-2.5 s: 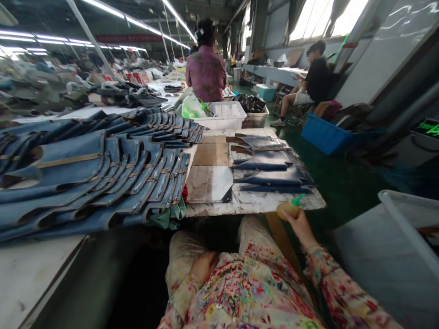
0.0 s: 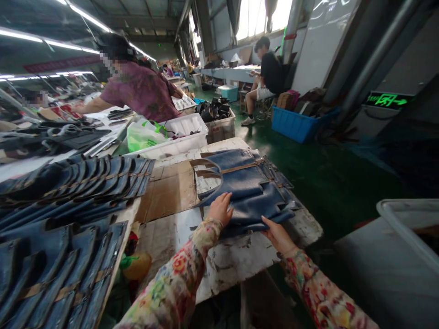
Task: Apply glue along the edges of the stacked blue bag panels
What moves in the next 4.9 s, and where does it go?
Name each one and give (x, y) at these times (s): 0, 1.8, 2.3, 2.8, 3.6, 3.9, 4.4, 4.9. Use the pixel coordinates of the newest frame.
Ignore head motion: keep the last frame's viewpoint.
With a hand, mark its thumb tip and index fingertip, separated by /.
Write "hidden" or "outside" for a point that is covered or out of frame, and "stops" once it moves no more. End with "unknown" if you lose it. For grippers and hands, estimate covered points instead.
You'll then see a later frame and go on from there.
stack of blue bag panels: (244, 187) (248, 183) (250, 218) (226, 156) (210, 181) (202, 179) stops
blue bag panel with tan stripe: hidden hidden hidden hidden (216, 199) (254, 192) (275, 194) (275, 194)
blue bag panel with tan stripe: hidden hidden hidden hidden hidden hidden (204, 203) (222, 192)
left hand: (232, 209)/(231, 194) (245, 176)/(244, 178) (261, 193)/(253, 197) (219, 109)/(218, 103) (212, 219)/(216, 209) (212, 220)/(216, 209) (203, 206)/(206, 203) (193, 146)/(193, 145)

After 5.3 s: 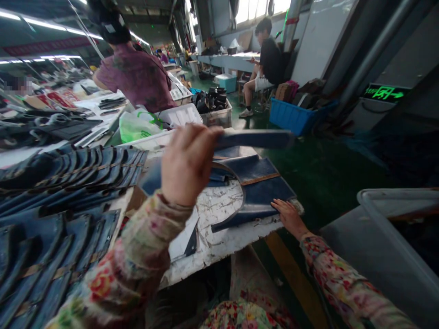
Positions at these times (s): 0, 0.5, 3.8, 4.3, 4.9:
blue bag panel with tan stripe: (219, 146) (251, 190) (252, 188) (252, 188) (255, 183)
left hand: (216, 149)/(221, 137) (242, 226)/(242, 215) (262, 260)/(263, 250) (218, 230)/(221, 215) (230, 237)/(232, 214)
right hand: (283, 213)/(270, 204) (282, 214)/(275, 212) (309, 228)/(304, 231) (277, 192)/(278, 194) (282, 187)/(283, 186)

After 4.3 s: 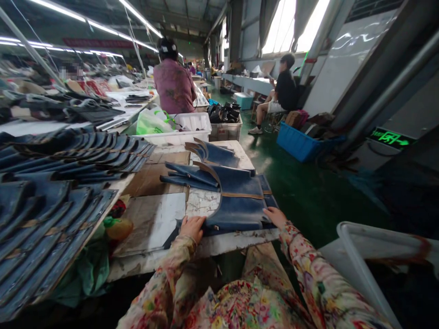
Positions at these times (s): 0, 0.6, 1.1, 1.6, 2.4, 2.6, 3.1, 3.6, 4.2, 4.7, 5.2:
blue bag panel with tan stripe: (240, 198) (248, 191) (245, 196) (262, 215) stops
blue bag panel with tan stripe: hidden hidden hidden (196, 182) (191, 94) (214, 111) (242, 174) (234, 197) stops
left hand: (199, 232)/(206, 218) (209, 241)/(216, 219) (199, 248)/(211, 230) (201, 187)/(205, 180) (193, 69)/(182, 69) (208, 61)/(199, 54) (241, 195)/(244, 195) (238, 219)/(239, 221) (240, 228)/(242, 229) (241, 229)/(241, 229) (228, 214)/(228, 214)
right hand: (264, 208)/(265, 211) (270, 205)/(272, 204) (270, 213)/(270, 212) (257, 212)/(253, 205) (256, 213)/(253, 205) (256, 213)/(253, 205) (258, 212)/(254, 205) (258, 206)/(259, 210) (261, 209)/(262, 214) (259, 207)/(261, 212) (253, 209)/(250, 201)

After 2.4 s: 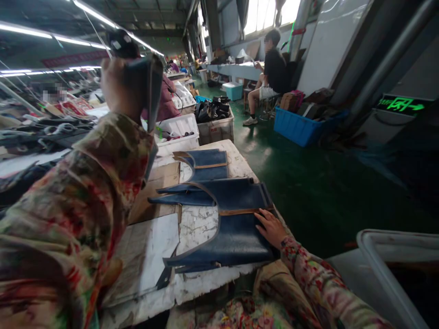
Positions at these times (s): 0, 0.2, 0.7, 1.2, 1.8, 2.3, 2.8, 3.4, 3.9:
blue bag panel with tan stripe: (150, 105) (184, 121) (233, 190) (231, 211) stops
blue bag panel with tan stripe: hidden hidden hidden hidden hidden hidden hidden (193, 195) (181, 163)
left hand: (139, 73)/(128, 75) (151, 59)/(139, 51) (233, 221)/(238, 218) (236, 245)/(238, 244) (240, 252)/(243, 251) (243, 253)/(243, 251) (226, 235)/(227, 233) (192, 191)/(193, 189) (157, 140)/(157, 137)
right hand: (259, 225)/(255, 215) (259, 225)/(255, 215) (261, 224)/(255, 216) (260, 217)/(262, 221) (264, 220)/(266, 225) (262, 218)/(265, 223) (254, 221)/(251, 211) stops

